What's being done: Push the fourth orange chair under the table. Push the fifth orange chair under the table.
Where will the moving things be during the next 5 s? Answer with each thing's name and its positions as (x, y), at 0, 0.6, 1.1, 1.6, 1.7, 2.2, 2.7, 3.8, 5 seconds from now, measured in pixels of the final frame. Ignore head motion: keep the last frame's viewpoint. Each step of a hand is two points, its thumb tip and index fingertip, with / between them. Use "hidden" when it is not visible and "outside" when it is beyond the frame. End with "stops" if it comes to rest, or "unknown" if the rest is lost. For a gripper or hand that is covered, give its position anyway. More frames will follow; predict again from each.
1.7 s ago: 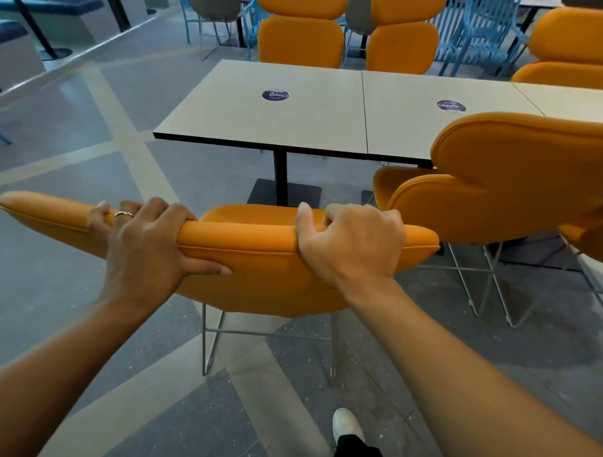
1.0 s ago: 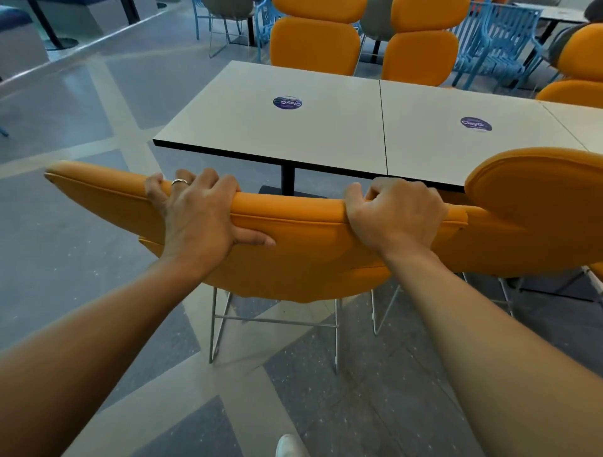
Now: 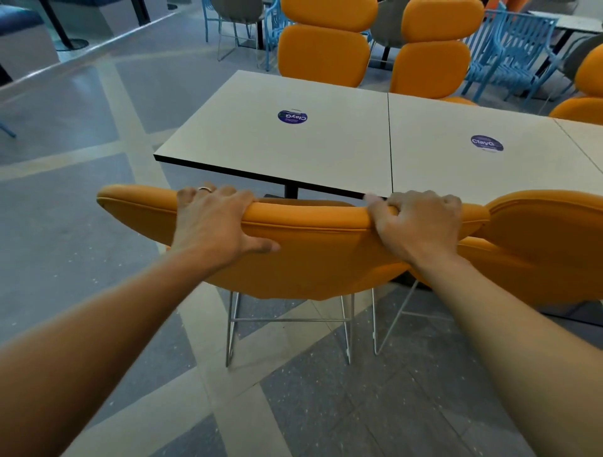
orange padded chair: (297, 253) (271, 265) (234, 240) (232, 212) (235, 208) (240, 193) (230, 185) outside outside
left hand: (283, 240)/(257, 201) (270, 253)/(230, 226) (224, 223)/(191, 197) (224, 191)/(196, 170) (226, 186)/(200, 165) (222, 171)/(199, 152) (200, 139)/(197, 140) (9, 95)/(12, 99) (143, 42)/(145, 45)
right hand: (371, 193)/(385, 220) (314, 247)/(347, 223) (265, 221)/(309, 208) (260, 189)/(304, 182) (262, 183)/(304, 178) (254, 171)/(297, 170) (239, 145)/(265, 158) (60, 88)/(85, 94) (158, 52)/(166, 58)

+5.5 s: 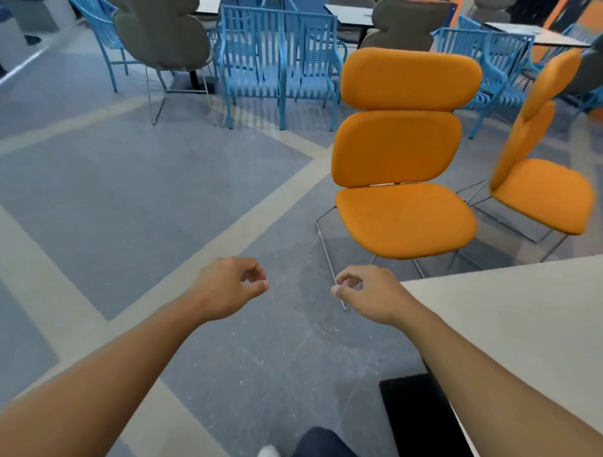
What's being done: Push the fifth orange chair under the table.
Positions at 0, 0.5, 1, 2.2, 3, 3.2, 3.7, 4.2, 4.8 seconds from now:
orange padded chair: (400, 155) (400, 155) (400, 155) (400, 155) (388, 156) (394, 151) (398, 154) (391, 152) (396, 155)
left hand: (267, 282)/(263, 283) (257, 169)/(256, 168) (256, 107)/(256, 109) (346, 64)/(349, 66) (382, 52)/(385, 55) (389, 47)/(401, 46) (400, 58)/(423, 54) (403, 51)/(419, 66) (411, 54)/(431, 68)
right hand: (333, 286)/(336, 281) (300, 180)/(307, 175) (288, 123)/(295, 122) (385, 51)/(396, 66) (388, 54)/(406, 56) (387, 51)/(405, 51) (391, 55)/(408, 59) (395, 45)/(393, 61) (399, 52)/(385, 63)

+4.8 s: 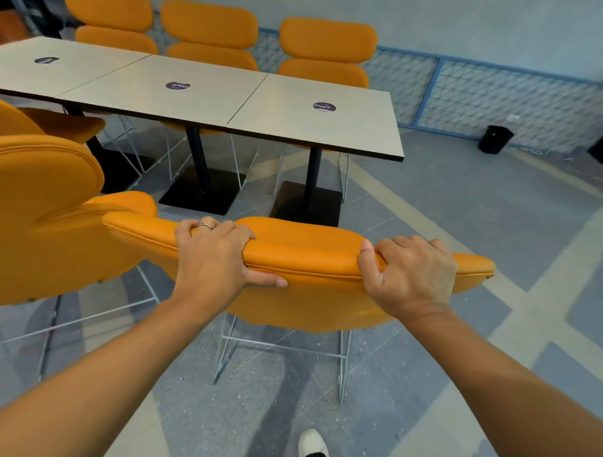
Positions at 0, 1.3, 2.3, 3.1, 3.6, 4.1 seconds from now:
orange padded chair: (301, 283) (294, 190) (286, 183) (306, 161) (310, 153) (309, 154)
left hand: (290, 278)/(249, 246) (285, 142)/(258, 134) (258, 107)/(249, 134) (291, 89)/(278, 115) (296, 85)/(283, 104) (288, 98)/(284, 92)
right hand: (371, 239)/(387, 267) (333, 124)/(340, 144) (322, 121)/(335, 149) (345, 97)/(355, 120) (346, 92)/(354, 112) (336, 95)/(335, 106)

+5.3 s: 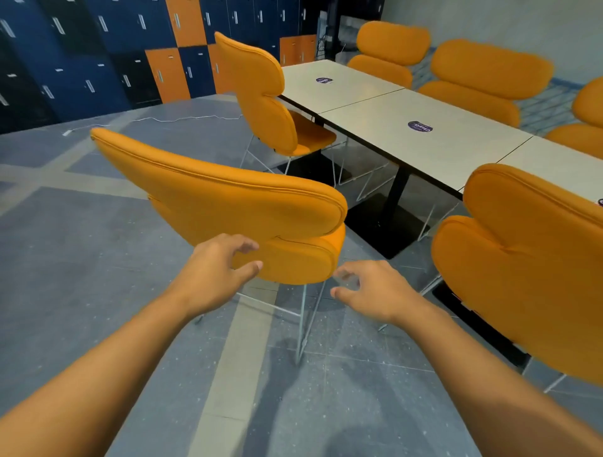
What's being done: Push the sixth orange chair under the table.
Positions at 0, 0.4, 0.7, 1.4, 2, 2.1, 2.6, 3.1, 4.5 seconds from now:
orange padded chair: (250, 212) (250, 212) (233, 212) (235, 216) (230, 232) (236, 230) (268, 212) (298, 199) (346, 172)
left hand: (263, 263)/(259, 246) (199, 198)/(198, 184) (194, 171)/(189, 141) (183, 186)/(188, 165) (163, 186)/(175, 164) (169, 182)/(183, 159) (217, 159)/(227, 139) (263, 138)/(269, 123) (323, 103)/(328, 92)
right hand: (329, 287)/(332, 271) (264, 213)/(266, 201) (230, 176)/(246, 153) (214, 190)/(261, 182) (168, 197)/(227, 211) (167, 189)/(236, 201) (224, 160)/(274, 171) (273, 143)/(311, 153) (335, 102)/(362, 117)

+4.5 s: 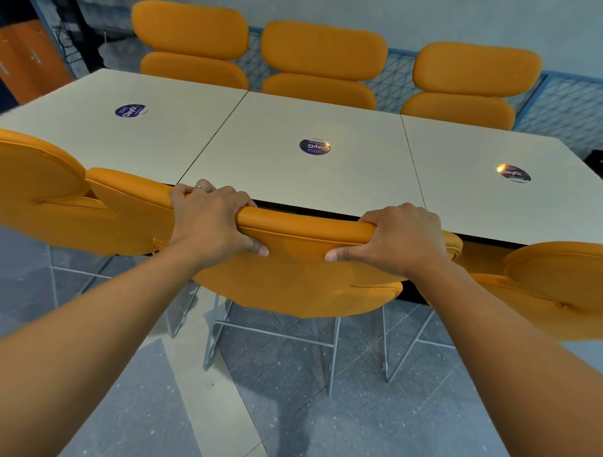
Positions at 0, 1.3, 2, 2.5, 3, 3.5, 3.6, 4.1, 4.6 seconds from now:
orange padded chair: (292, 267) (296, 251) outside stops
orange padded chair: (61, 203) (61, 203) (61, 203) (61, 203) (61, 203) (36, 202) (38, 204) (51, 204) (58, 205)
left hand: (275, 244)/(257, 208) (265, 205)/(260, 186) outside outside outside outside outside outside outside
right hand: (328, 255)/(363, 239) (305, 202)/(310, 201) (62, 234)/(75, 234) outside outside outside outside outside outside

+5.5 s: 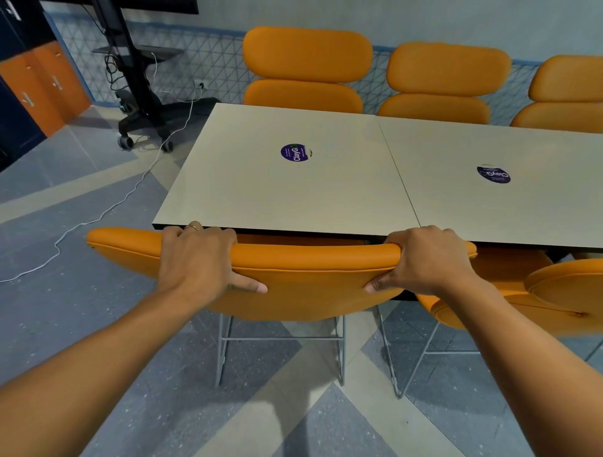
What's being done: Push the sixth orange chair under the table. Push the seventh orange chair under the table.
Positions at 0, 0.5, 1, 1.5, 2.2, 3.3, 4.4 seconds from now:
orange padded chair: (292, 281) (280, 278) (288, 276) (289, 275) (285, 280) (313, 291) (313, 291)
left hand: (271, 287)/(234, 249) (249, 285)/(213, 253) (262, 279)/(225, 242) (260, 278)/(225, 241) (215, 254)/(209, 236) outside (32, 74)/(36, 71)
right hand: (360, 288)/(387, 259) (341, 291)/(372, 263) (348, 280)/(369, 248) (348, 284)/(373, 252) (297, 254)/(304, 236) outside/(8, 157) (73, 85)/(87, 87)

